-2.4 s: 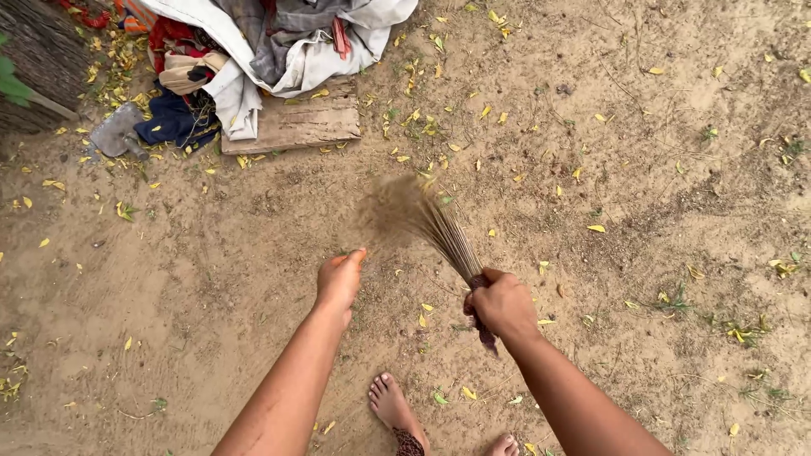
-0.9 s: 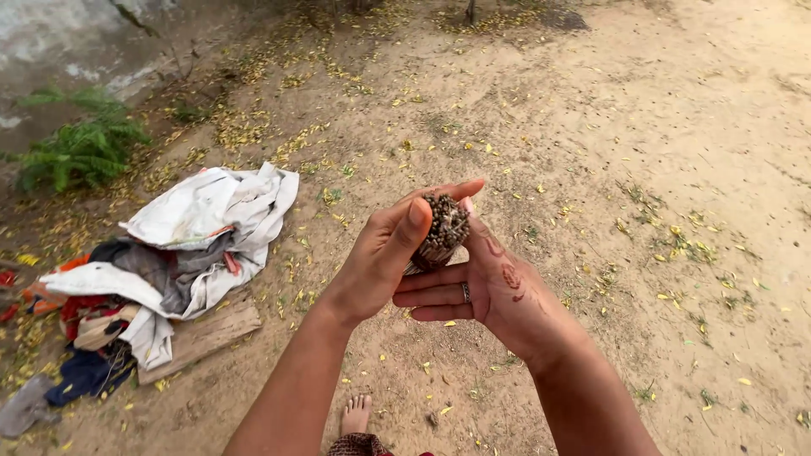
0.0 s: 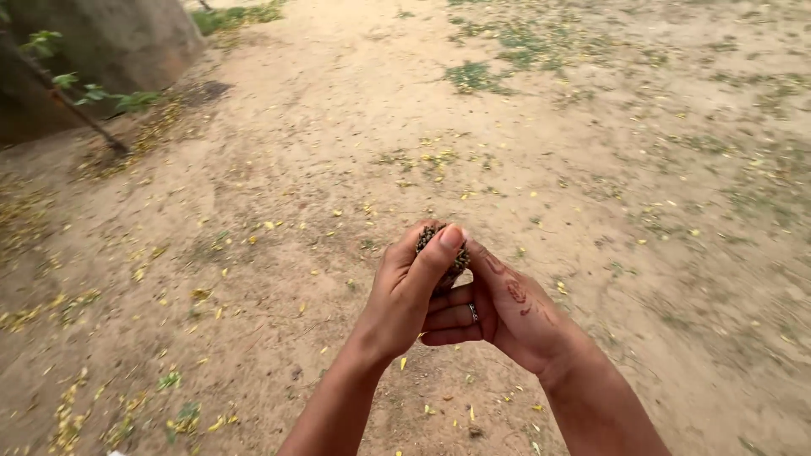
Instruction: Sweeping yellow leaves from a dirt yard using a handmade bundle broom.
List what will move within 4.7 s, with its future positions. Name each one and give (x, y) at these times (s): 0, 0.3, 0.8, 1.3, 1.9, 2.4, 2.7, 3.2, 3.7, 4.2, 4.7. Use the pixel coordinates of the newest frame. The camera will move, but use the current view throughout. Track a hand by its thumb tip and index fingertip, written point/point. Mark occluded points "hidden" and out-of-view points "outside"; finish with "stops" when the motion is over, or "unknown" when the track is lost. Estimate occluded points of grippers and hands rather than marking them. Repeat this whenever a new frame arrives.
stick bundle broom tied with purple cloth: (446, 256) (550, 296) outside outside (608, 426) outside outside outside (572, 447) (524, 392) (472, 396)
left hand: (447, 234)/(460, 256) (604, 311)/(587, 318) outside outside (569, 446)/(553, 400) (480, 428)/(465, 393) (464, 420)/(452, 392) (456, 407)/(441, 390) (465, 379)/(455, 365) (475, 340)/(463, 331) (467, 326)/(456, 318)
right hand: (476, 241)/(432, 267) (608, 299)/(525, 306) outside/(802, 442) outside (610, 429)/(600, 427) outside outside outside outside outside/(538, 425) outside/(504, 415)

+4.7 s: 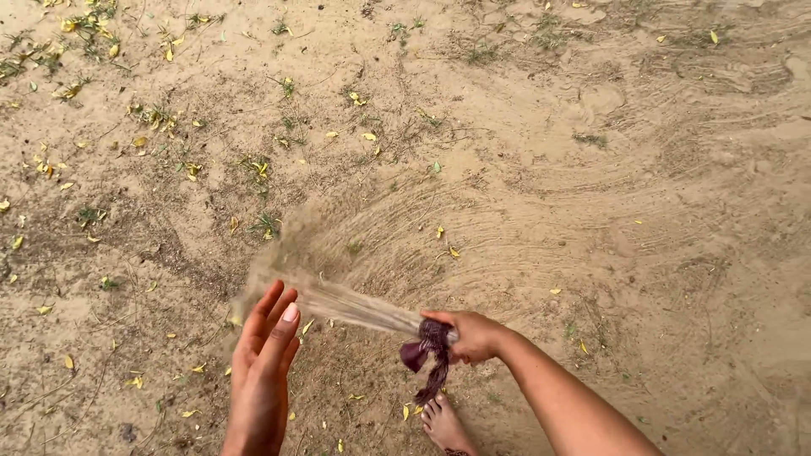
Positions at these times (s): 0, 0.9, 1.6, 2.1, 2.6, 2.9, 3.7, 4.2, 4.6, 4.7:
stick bundle broom tied with purple cloth: (378, 317) (455, 179) (454, 147) (350, 157) (289, 234) (307, 84) (247, 88) (199, 52) (162, 164) (155, 159)
left hand: (291, 308)/(278, 283) (316, 213)/(295, 203) (298, 173)/(281, 172) (199, 146)/(196, 151) (125, 126)/(132, 138) (84, 107)/(97, 123) (49, 41)/(64, 71) outside/(25, 98) outside outside
right hand: (450, 362)/(424, 309) (465, 255)/(468, 206) (450, 219)/(465, 183) (410, 209)/(381, 175) (370, 227)/(333, 208) (331, 143)/(332, 108) (265, 122)/(271, 110) (238, 99)/(231, 67) (222, 154)/(200, 142) (213, 142)/(184, 137)

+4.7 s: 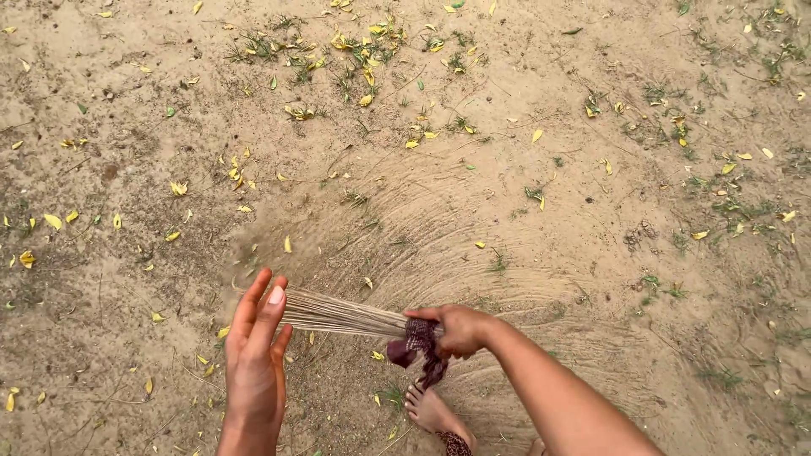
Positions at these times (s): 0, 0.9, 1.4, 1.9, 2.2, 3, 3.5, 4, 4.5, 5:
stick bundle broom tied with purple cloth: (365, 320) (352, 232) (342, 242) (438, 146) (326, 248) (293, 303) (242, 223) (218, 194) (207, 334) (183, 307)
left hand: (277, 293)/(265, 274) (229, 281)/(223, 275) (229, 234)/(223, 236) (239, 199)/(234, 199) (213, 194)/(213, 197) (123, 240)/(136, 241) (55, 283)/(79, 279) (6, 345)/(32, 342) outside/(26, 374) outside/(7, 422)
right hand: (438, 350)/(406, 307) (420, 275)/(391, 238) (404, 270)/(386, 233) (431, 207)/(445, 176) (398, 263)/(371, 227) (362, 294)/(330, 275) (295, 260)/(291, 234) (269, 246)/(255, 212) (271, 295)/(232, 289) (243, 315)/(232, 294)

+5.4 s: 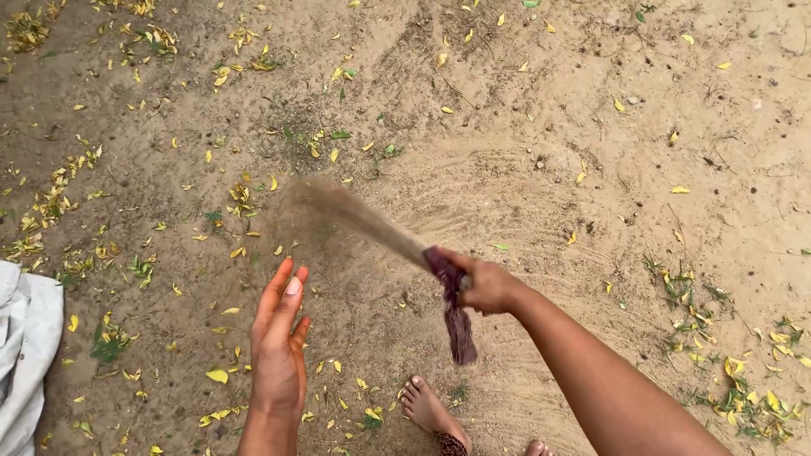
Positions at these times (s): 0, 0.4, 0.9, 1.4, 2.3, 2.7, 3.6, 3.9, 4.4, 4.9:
stick bundle broom tied with purple cloth: (394, 238) (380, 267) (400, 212) (388, 146) (349, 181) (300, 277) (291, 179) (289, 244) (230, 212) (258, 325)
left hand: (290, 288)/(287, 263) (261, 293)/(264, 271) (241, 292)/(237, 278) (215, 294)/(215, 285) (195, 276)/(198, 272) (154, 291)/(160, 288) (143, 324)/(153, 319) (145, 333)/(157, 327) (123, 360)/(136, 354) (138, 379)/(151, 377)
right hand: (460, 306)/(442, 254) (459, 325)/(442, 278) (446, 284)/(442, 235) (423, 219)/(414, 173) (396, 237)/(392, 197) (382, 274)/(343, 255) (342, 231)/(331, 188) (357, 278)/(331, 240) (289, 253)/(269, 217) (326, 284)/(286, 290)

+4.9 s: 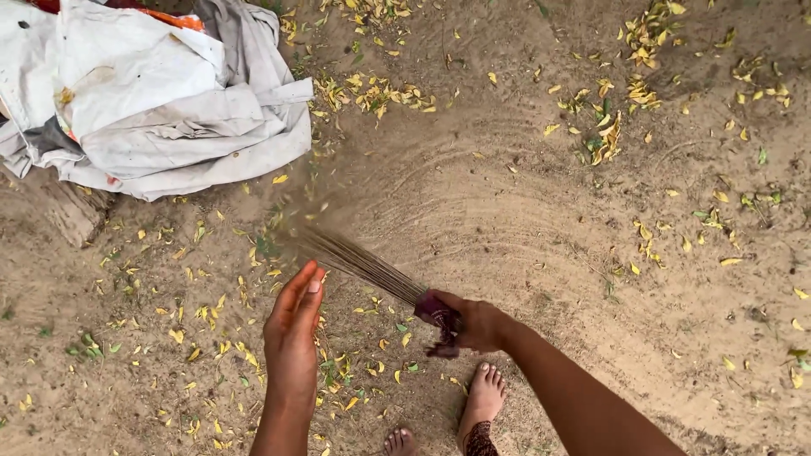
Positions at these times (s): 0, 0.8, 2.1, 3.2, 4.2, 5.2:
stick bundle broom tied with purple cloth: (384, 276) (372, 279) outside hidden hidden hidden
left hand: (313, 282)/(311, 262) (296, 305)/(295, 286) outside unknown
right hand: (457, 338)/(431, 290) (446, 322)/(421, 274) outside unknown

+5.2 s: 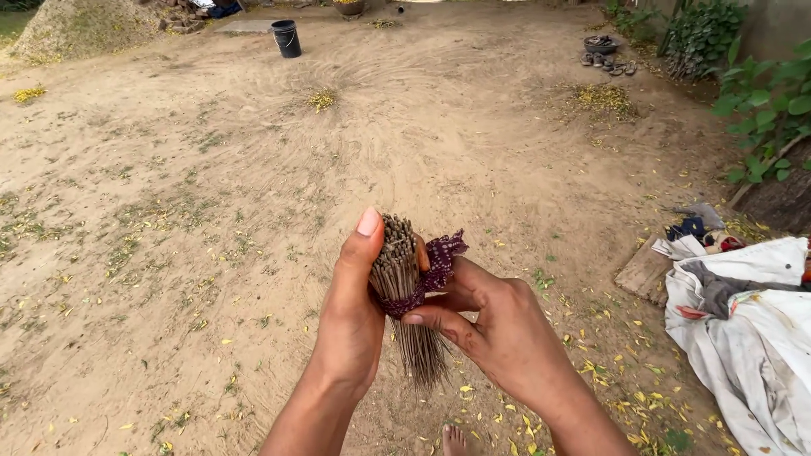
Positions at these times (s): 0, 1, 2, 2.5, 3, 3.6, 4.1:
stick bundle broom tied with purple cloth: (405, 291) (310, 115) (276, 54) (288, 75) hidden hidden (451, 36)
left hand: (360, 218)/(413, 240) (275, 76)/(312, 96) (262, 35)/(279, 52) (292, 48)/(287, 44) (310, 16)/(306, 6) (394, 23)/(397, 16) (455, 54)/(462, 51)
right hand: (416, 314)/(430, 284) (319, 134)/(327, 125) (282, 57)/(284, 49) (248, 19)/(254, 6) outside outside/(391, 2) (452, 34)/(454, 41)

